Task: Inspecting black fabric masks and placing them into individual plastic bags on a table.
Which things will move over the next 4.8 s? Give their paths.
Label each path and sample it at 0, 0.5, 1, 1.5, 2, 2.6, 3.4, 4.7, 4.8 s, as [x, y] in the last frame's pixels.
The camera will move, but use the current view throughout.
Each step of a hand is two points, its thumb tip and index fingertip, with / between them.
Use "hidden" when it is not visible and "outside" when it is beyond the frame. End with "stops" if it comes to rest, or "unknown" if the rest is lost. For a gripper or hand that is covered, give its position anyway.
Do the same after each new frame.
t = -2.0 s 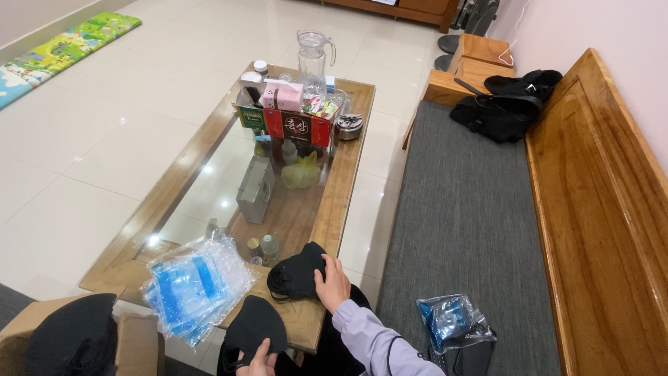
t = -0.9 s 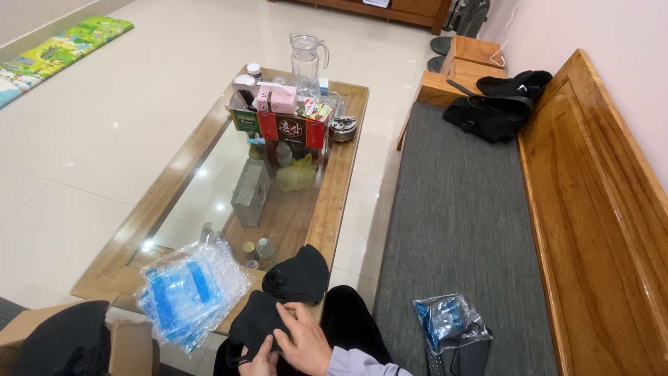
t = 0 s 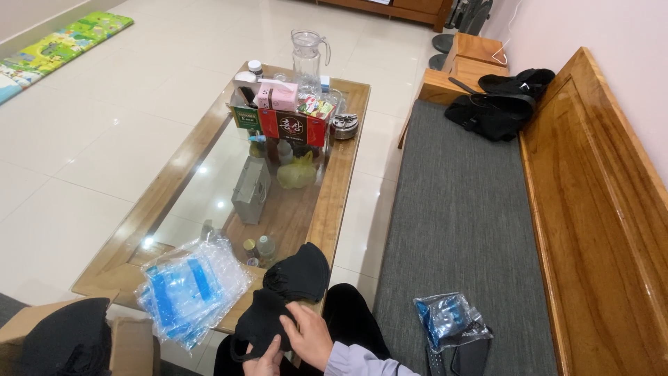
thin bunch of black fabric masks: [259, 319] [248, 328] [254, 326] [255, 325] [255, 325] [254, 325] [245, 331] [255, 326] [254, 325]
black fabric mask: [261, 324] [297, 271] [294, 271] [297, 272] [297, 272] [297, 272] hidden hidden hidden
black fabric mask: hidden hidden hidden hidden hidden [255, 324] [296, 272] stops
left hand: [279, 336]/[263, 325] [259, 340]/[235, 350] [264, 338]/[244, 344] [267, 339]/[247, 343] [268, 347]/[270, 340] [271, 337]/[257, 329] [258, 342]/[237, 341] [270, 336]/[253, 333] [270, 337]/[254, 332]
right hand: [283, 317]/[285, 315] [314, 273]/[318, 271] [313, 272]/[317, 256] [312, 271]/[316, 259] [279, 312]/[279, 299] [276, 328]/[279, 322] [312, 276]/[316, 268] [280, 314]/[278, 302] [277, 323]/[275, 306]

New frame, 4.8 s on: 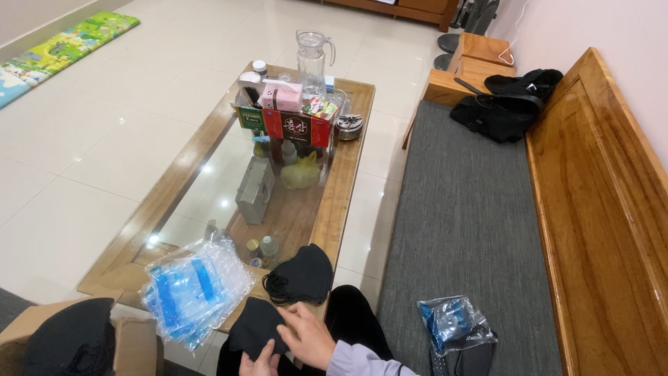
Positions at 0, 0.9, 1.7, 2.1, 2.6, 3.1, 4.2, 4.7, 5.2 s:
thin bunch of black fabric masks: [257, 328] [258, 327] [262, 327] [256, 332] [240, 345] [242, 340] [265, 333] stops
black fabric mask: hidden [258, 327] [264, 326] [286, 288] [300, 272] [295, 273] [305, 285] stops
black fabric mask: hidden hidden hidden hidden hidden hidden hidden [268, 335] [272, 353]
left hand: [272, 340]/[257, 335] [277, 341]/[261, 332] [280, 344]/[266, 333] [270, 345]/[258, 343] [256, 354]/[245, 347] [254, 351]/[249, 347] [279, 345]/[267, 340] [284, 342]/[276, 333] [283, 348]/[272, 340]
right hand: [279, 326]/[278, 309] [280, 331]/[281, 325] [281, 324]/[278, 318] [298, 292]/[310, 298] [320, 274]/[327, 269] [316, 276]/[324, 262] [289, 327]/[289, 309] [288, 338]/[289, 330] [289, 332]/[291, 332]

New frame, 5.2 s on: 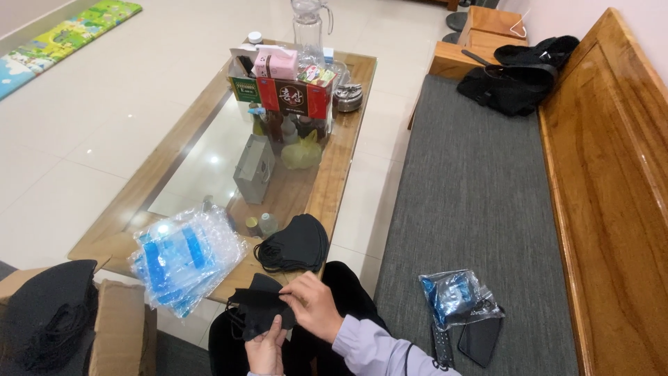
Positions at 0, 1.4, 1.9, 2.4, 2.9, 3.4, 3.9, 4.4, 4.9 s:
stack of black fabric masks: [294, 245] [294, 245] [294, 245] [294, 245] [294, 245] [294, 245] [289, 247] [294, 275] [291, 281]
thin bunch of black fabric masks: [263, 304] [266, 310] [266, 309] [267, 307] [265, 313] [293, 241] hidden hidden hidden
black fabric mask: [261, 311] [290, 240] [290, 240] [290, 240] [290, 240] hidden hidden hidden hidden
left hand: [279, 317]/[268, 309] [277, 319]/[274, 321] [278, 317]/[274, 321] [282, 319]/[281, 317] [289, 322]/[278, 319] [289, 323]/[277, 309] [287, 322]/[278, 309] [264, 319]/[254, 314] [286, 292]/[267, 252]
right hand: [281, 295]/[283, 295] [296, 250]/[294, 231] [296, 251]/[293, 231] [284, 296]/[283, 284] [281, 298]/[281, 298] [312, 243]/[316, 238] [305, 248]/[320, 222] [311, 277]/[322, 251] [297, 291]/[303, 275]

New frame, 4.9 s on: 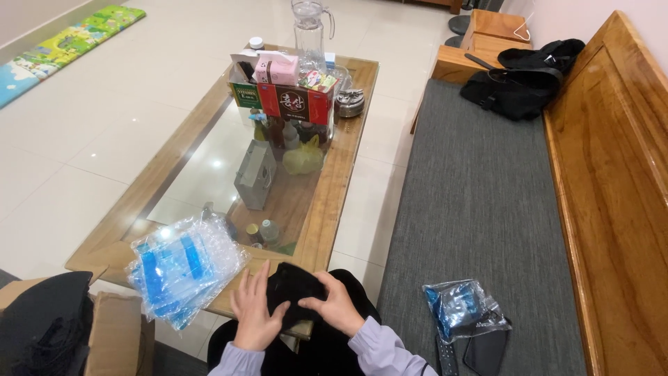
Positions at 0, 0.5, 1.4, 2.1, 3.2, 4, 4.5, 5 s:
stack of black fabric masks: [292, 294] [286, 302] [284, 297] [285, 295] [272, 297] [275, 278] [277, 279] [308, 270]
clear plastic bag with blue print: hidden hidden hidden hidden [185, 266] [185, 266] [183, 264] [243, 299]
left hand: [287, 304]/[268, 263] [271, 326]/[279, 290] [278, 315]/[276, 284] [271, 319]/[277, 279] [240, 306]/[263, 286] [233, 281]/[229, 278] [196, 272]/[192, 266] [268, 316]/[260, 302]
right hand: [298, 303]/[304, 286] [287, 308]/[289, 294] [298, 304]/[290, 282] [295, 305]/[288, 278] [281, 300]/[283, 282] [278, 270]/[283, 265] [278, 274]/[284, 268] [316, 267]/[316, 259]

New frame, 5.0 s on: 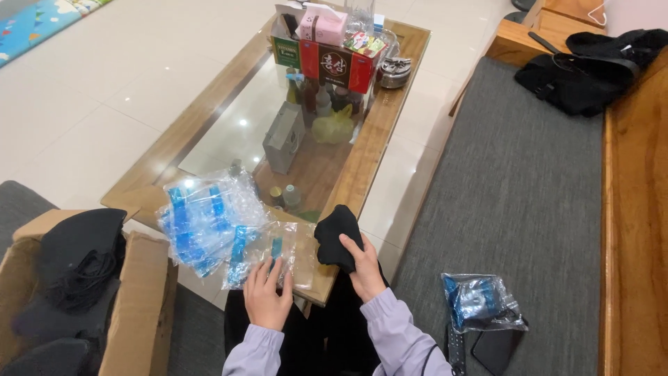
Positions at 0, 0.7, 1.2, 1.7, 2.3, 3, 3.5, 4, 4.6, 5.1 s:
stack of black fabric masks: [338, 237] [317, 271] [317, 275] [318, 270] [316, 275] [302, 262] [308, 265] [296, 291] [314, 266] [396, 242]
clear plastic bag with blue print: [267, 255] [269, 244] [274, 245] [282, 240] [282, 248] [292, 259] [305, 266] [292, 290] [314, 263] [391, 238]
left hand: [288, 275]/[282, 260] [282, 261]/[281, 255] [289, 264]/[288, 259] [299, 270]/[299, 262] [280, 273]/[270, 257] [299, 281]/[293, 263] [290, 284]/[300, 269] [281, 291]/[288, 275] [269, 285]/[270, 263] [261, 285]/[264, 271]
right hand: [343, 235]/[342, 227] [314, 267]/[323, 264] [315, 269]/[322, 263] [315, 265]/[321, 259] [311, 262]/[317, 265] [303, 271]/[307, 246] [312, 276]/[307, 244] [313, 279]/[303, 255] [312, 277]/[312, 253] [386, 245]/[394, 233]

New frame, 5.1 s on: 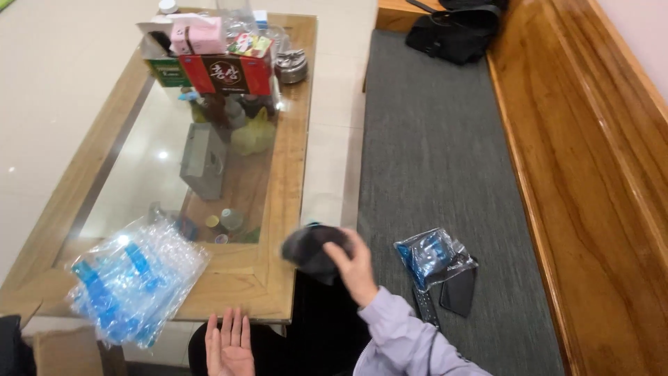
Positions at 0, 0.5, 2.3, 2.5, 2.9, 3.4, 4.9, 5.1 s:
stack of black fabric masks: [315, 252] [425, 274] [404, 272] stops
clear plastic bag with blue print: [317, 245] [429, 264] [407, 265] stops
stack of black fabric masks: [10, 345] [10, 345] [10, 345] [10, 345] outside outside [268, 274] [271, 275]
left hand: [214, 333]/[214, 316] [221, 331]/[224, 316] [155, 357]/[153, 347] [110, 366]/[102, 359] outside outside [241, 302]/[245, 276] [247, 303]/[233, 271]
right hand: [327, 245]/[332, 231] [435, 269]/[446, 266] unknown

